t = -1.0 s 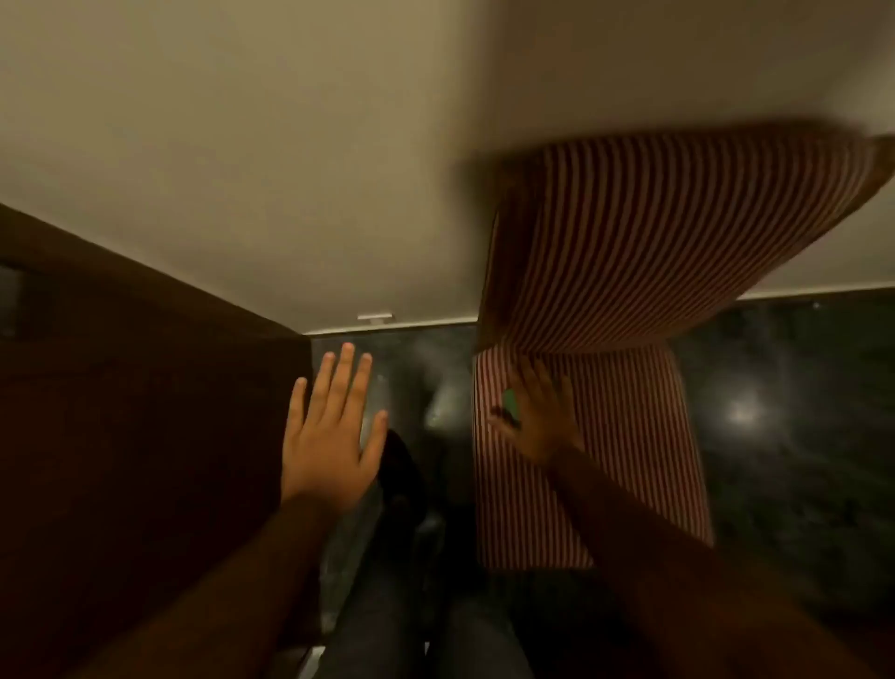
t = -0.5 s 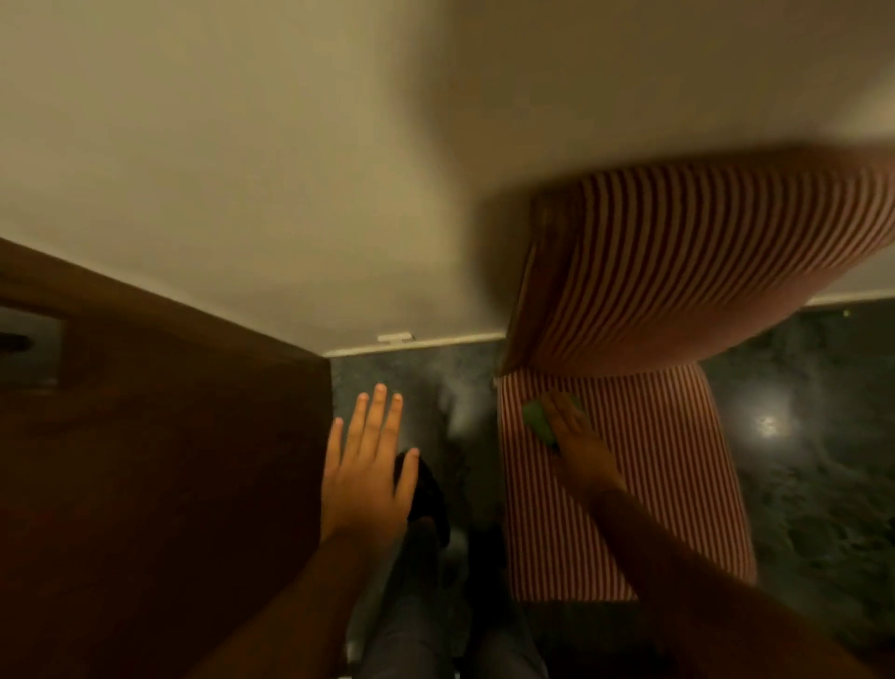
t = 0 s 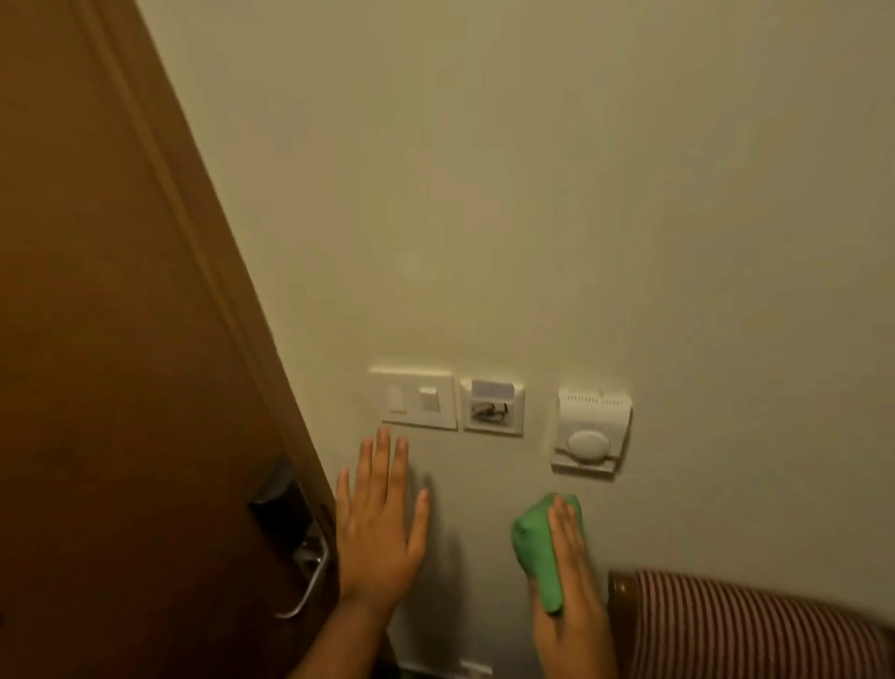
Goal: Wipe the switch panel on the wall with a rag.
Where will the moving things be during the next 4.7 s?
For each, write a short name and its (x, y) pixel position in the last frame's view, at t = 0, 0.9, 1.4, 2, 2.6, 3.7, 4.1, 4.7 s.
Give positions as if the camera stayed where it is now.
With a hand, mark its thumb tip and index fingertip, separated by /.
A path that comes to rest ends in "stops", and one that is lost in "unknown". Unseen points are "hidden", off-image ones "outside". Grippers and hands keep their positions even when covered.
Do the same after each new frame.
green rag: (545, 543) (487, 424) (488, 431) (469, 431) (455, 425) (492, 419) (454, 414) (492, 424)
left hand: (420, 487)/(392, 432) (428, 287)/(395, 227) (425, 289)/(397, 236) stops
right hand: (536, 558)/(550, 503) (491, 457)/(494, 404) (487, 465)/(501, 417) (468, 460)/(485, 412) (463, 457)/(467, 405) (492, 443)/(513, 402) (460, 445)/(464, 395) (494, 446)/(515, 407)

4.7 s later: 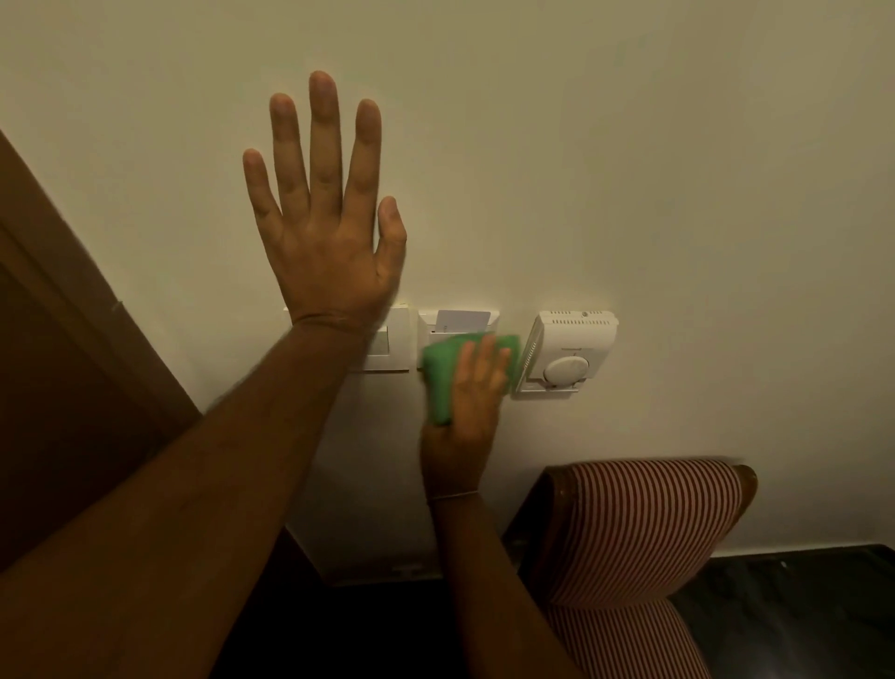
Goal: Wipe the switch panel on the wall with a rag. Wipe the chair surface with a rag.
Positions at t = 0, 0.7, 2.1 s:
green rag: (463, 370) (417, 396) (578, 650)
left hand: (369, 194)/(332, 100) (378, 205)/(337, 109) (541, 660)/(530, 612)
right hand: (456, 390)/(488, 346) (416, 438)/(417, 360) (553, 672)/(562, 628)

